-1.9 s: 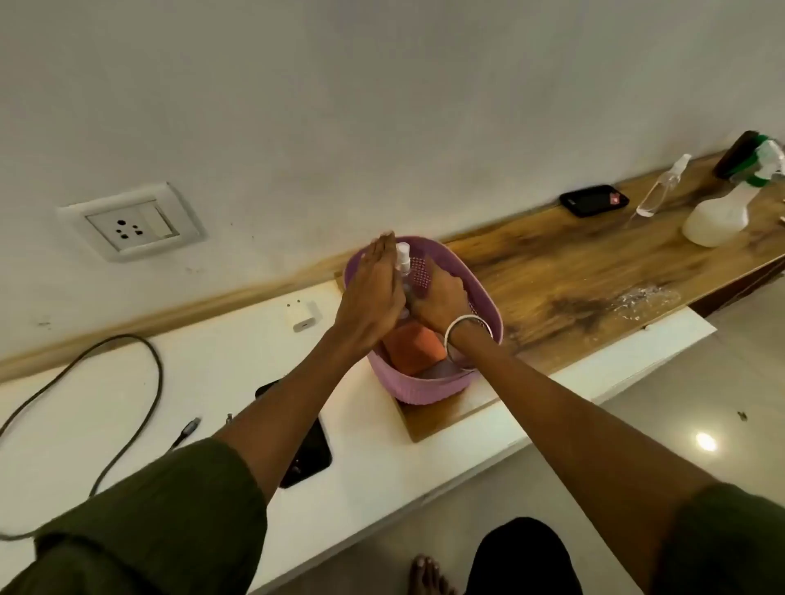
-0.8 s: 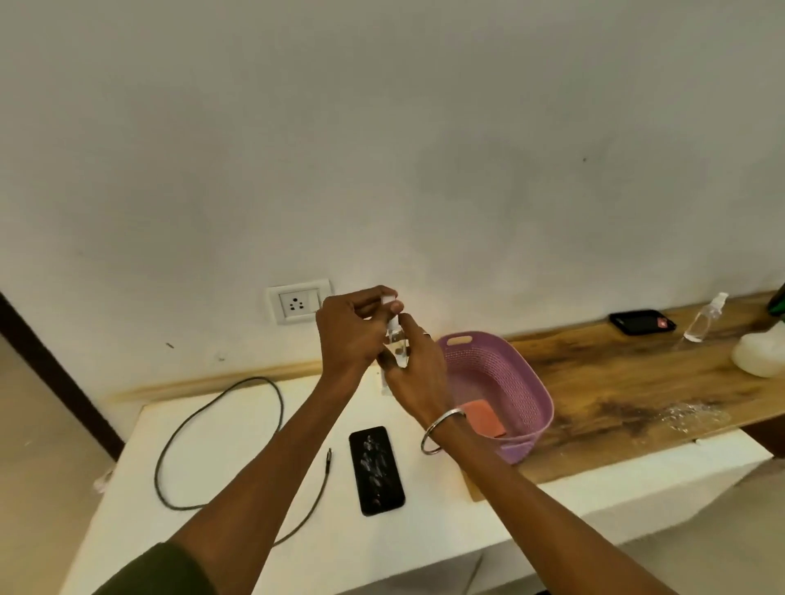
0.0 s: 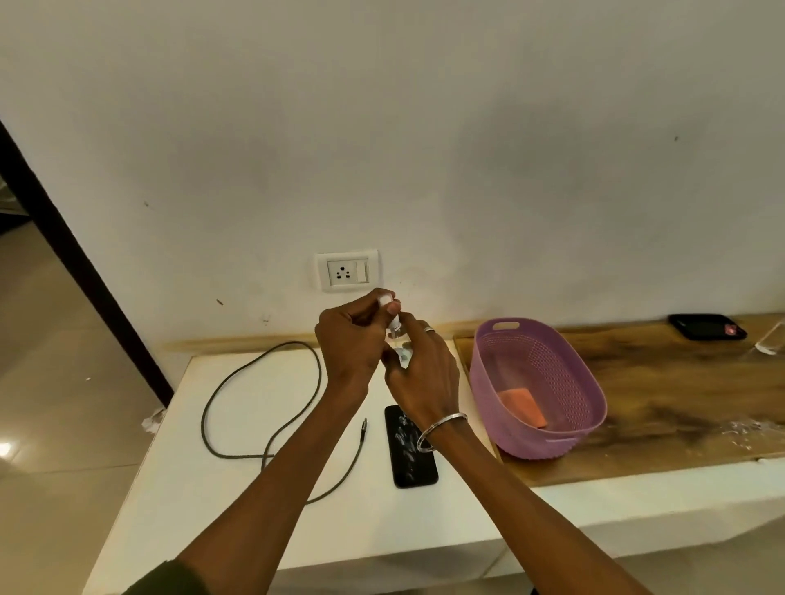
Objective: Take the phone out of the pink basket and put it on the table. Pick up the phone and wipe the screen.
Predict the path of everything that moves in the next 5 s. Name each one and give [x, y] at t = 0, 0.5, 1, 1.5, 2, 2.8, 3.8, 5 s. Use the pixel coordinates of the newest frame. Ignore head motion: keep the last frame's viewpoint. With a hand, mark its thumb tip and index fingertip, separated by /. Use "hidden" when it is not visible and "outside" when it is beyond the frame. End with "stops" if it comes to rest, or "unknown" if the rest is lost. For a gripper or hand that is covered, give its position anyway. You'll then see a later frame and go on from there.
small clear spray bottle: [397, 339] [409, 375] [435, 406] [456, 404] [459, 427] [469, 471] [443, 404] [405, 377]
small clear bottle cap: [386, 301] [361, 302] [352, 392] [352, 394] [352, 396] [352, 396] [356, 377] [395, 340]
left hand: [394, 305]/[390, 292] [373, 302]/[367, 295] [358, 400]/[354, 392] [387, 417]/[380, 389] [422, 467]/[395, 400] [411, 447]/[394, 406] [360, 376]/[359, 368] [400, 338]/[406, 331]
right hand: [380, 344]/[393, 317] [392, 377]/[404, 354] [435, 385]/[445, 355] [433, 405]/[447, 371] [443, 431]/[455, 393] [450, 473]/[468, 434] [425, 404]/[443, 372] [391, 363]/[392, 350]

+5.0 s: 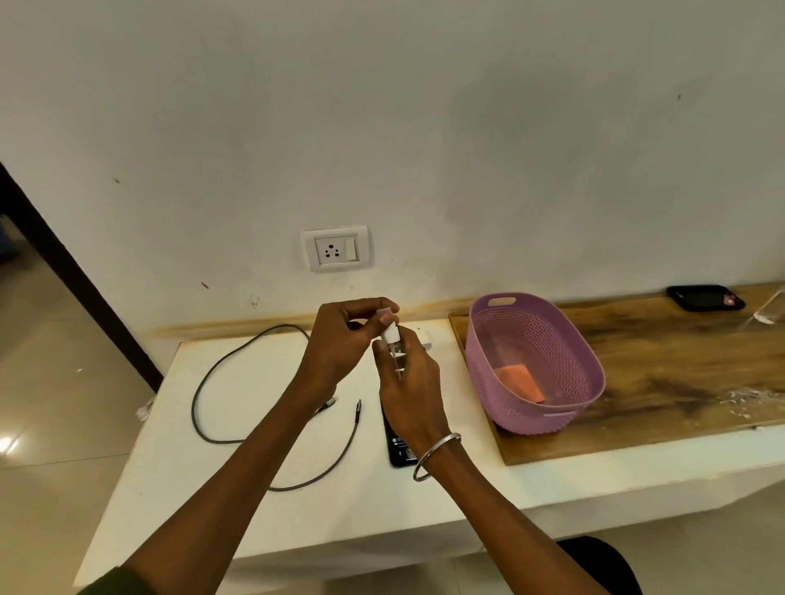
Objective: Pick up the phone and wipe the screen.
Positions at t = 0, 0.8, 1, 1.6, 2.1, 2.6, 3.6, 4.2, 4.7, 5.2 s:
small clear spray bottle: [396, 353] [397, 392] [403, 394] [506, 298] [500, 329] stops
small clear bottle cap: [385, 315] [390, 330] [397, 329] [524, 258] [510, 298] stops
folded orange cloth: [519, 383] [519, 383] [519, 383] [519, 383] [519, 383] [518, 382] [404, 392] [398, 395] [392, 408] [417, 393]
left hand: [390, 314]/[397, 305] [393, 315]/[395, 317] [395, 317]/[409, 318] [398, 438]/[375, 375] [397, 463]/[375, 374] [401, 466]/[382, 372] [403, 463]/[374, 368] [401, 464]/[373, 369] [401, 465]/[375, 372] [402, 465]/[379, 375]
right hand: [381, 339]/[382, 325] [384, 345]/[381, 342] [393, 345]/[388, 341] [510, 276]/[510, 269] [501, 312]/[504, 304] [508, 365]/[519, 353] [407, 406]/[405, 374] [388, 433]/[382, 387] [392, 448]/[374, 404] [425, 424]/[405, 382]

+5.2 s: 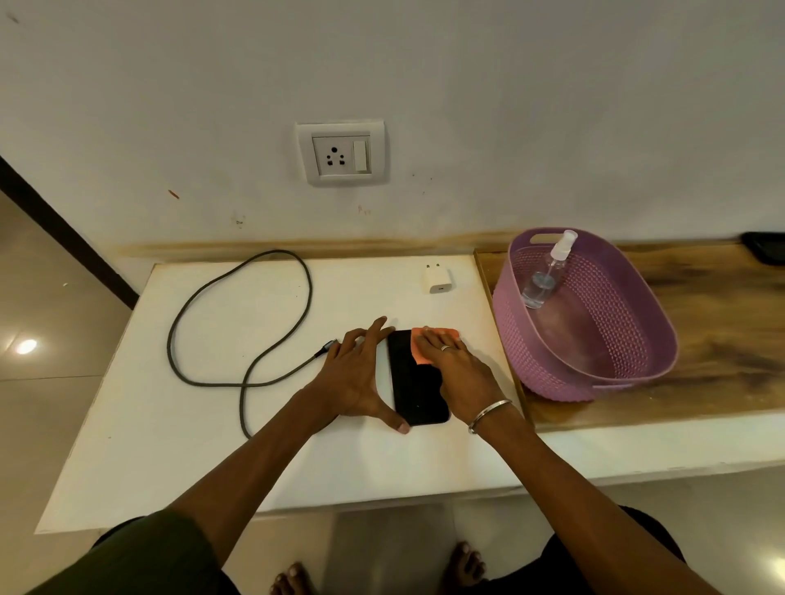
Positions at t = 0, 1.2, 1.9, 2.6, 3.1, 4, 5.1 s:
folded orange cloth: [433, 343] [422, 373] [431, 381] [429, 393] [449, 403] [448, 417] [413, 342]
right hand: [439, 377]/[418, 329] [415, 410]/[402, 361] [429, 412]/[412, 365] [433, 426]/[407, 381] [457, 434]/[431, 384] [448, 448]/[437, 397] [395, 370]/[393, 334]

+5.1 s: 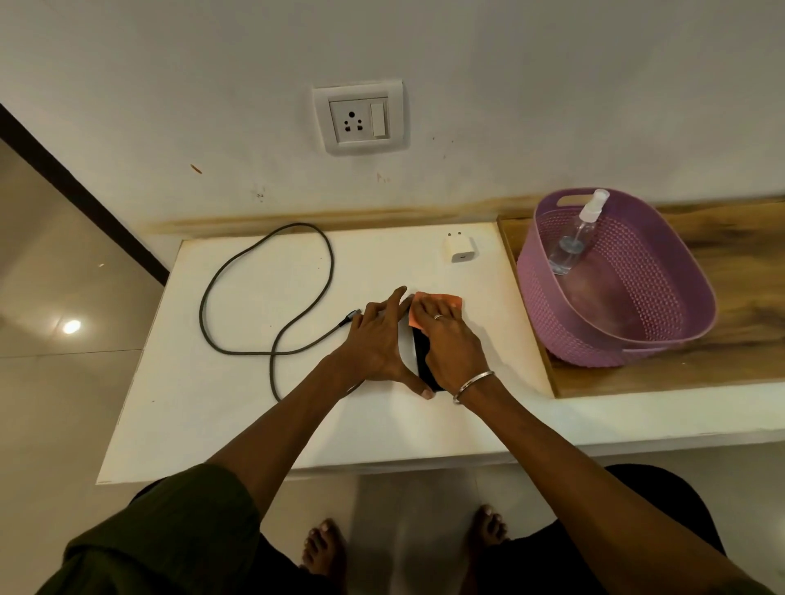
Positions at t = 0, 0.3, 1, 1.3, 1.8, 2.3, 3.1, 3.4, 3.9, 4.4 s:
folded orange cloth: [435, 309] [433, 314] [431, 356] [430, 372] [443, 385] [471, 372] [450, 306] [429, 322] [447, 321] [467, 321]
right hand: [417, 338]/[415, 302] [420, 344]/[412, 307] [423, 385]/[413, 358] [435, 387]/[418, 362] [456, 409]/[438, 370] [471, 405]/[456, 358] [431, 342]/[428, 303] [424, 361]/[406, 314] [439, 360]/[426, 312] [470, 351]/[454, 305]

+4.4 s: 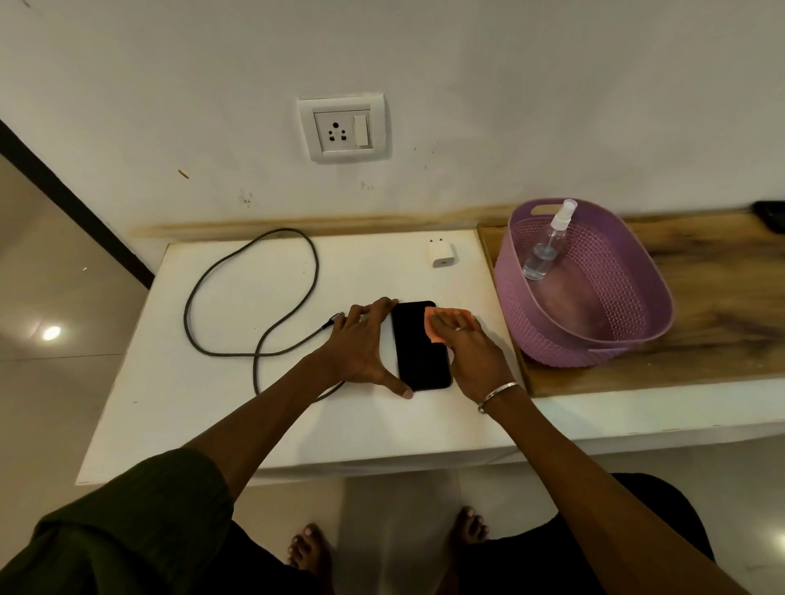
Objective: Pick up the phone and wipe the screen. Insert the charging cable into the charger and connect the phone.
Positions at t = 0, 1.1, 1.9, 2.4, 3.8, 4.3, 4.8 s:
folded orange cloth: [446, 324] [437, 358] [452, 365] [445, 376] [429, 301] [589, 226] [559, 301]
left hand: [413, 395]/[396, 302] [413, 395]/[395, 301] [413, 396]/[395, 302] [414, 395]/[396, 301] [411, 394]/[394, 303] [411, 393]/[391, 285] [349, 309]/[335, 275]
right hand: [449, 353]/[434, 308] [447, 386]/[429, 341] [448, 400]/[431, 351] [445, 412]/[430, 360] [429, 320]/[424, 294] [605, 237]/[587, 223] [557, 307]/[560, 300]

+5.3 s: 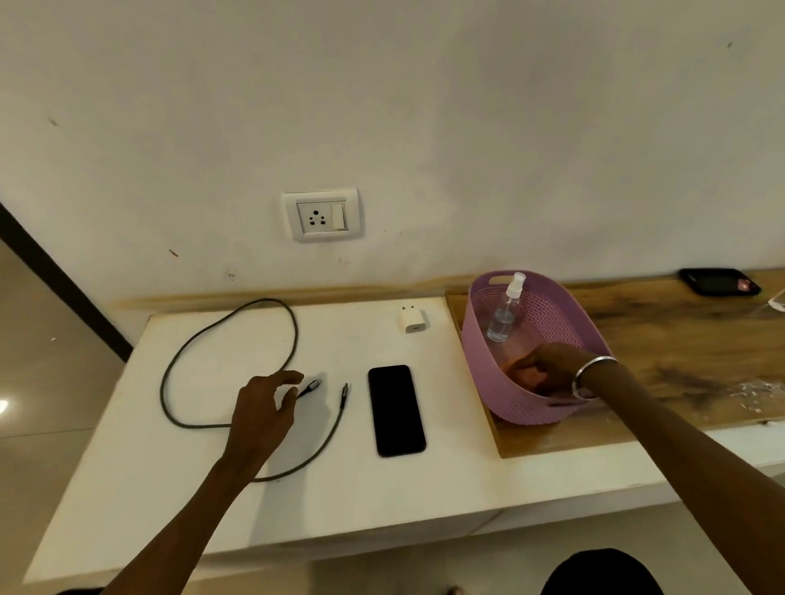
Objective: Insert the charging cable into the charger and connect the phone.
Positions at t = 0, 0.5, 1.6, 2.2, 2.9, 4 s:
black charging cable: [242, 390] [238, 392] [231, 396] [232, 408] [244, 392] [241, 387]
white charger adapter: [412, 319] [412, 319] [398, 318] [345, 328] [356, 328] [364, 327]
left hand: [290, 390]/[298, 377] [300, 391]/[299, 382] [266, 327]/[272, 320] [285, 327]/[297, 310] [300, 336]/[317, 320] [318, 335]/[329, 325]
right hand: [529, 380]/[514, 366] [435, 298]/[414, 277] [384, 328]/[391, 309] [331, 347]/[341, 310] [347, 339]/[353, 313] [358, 338]/[365, 309]

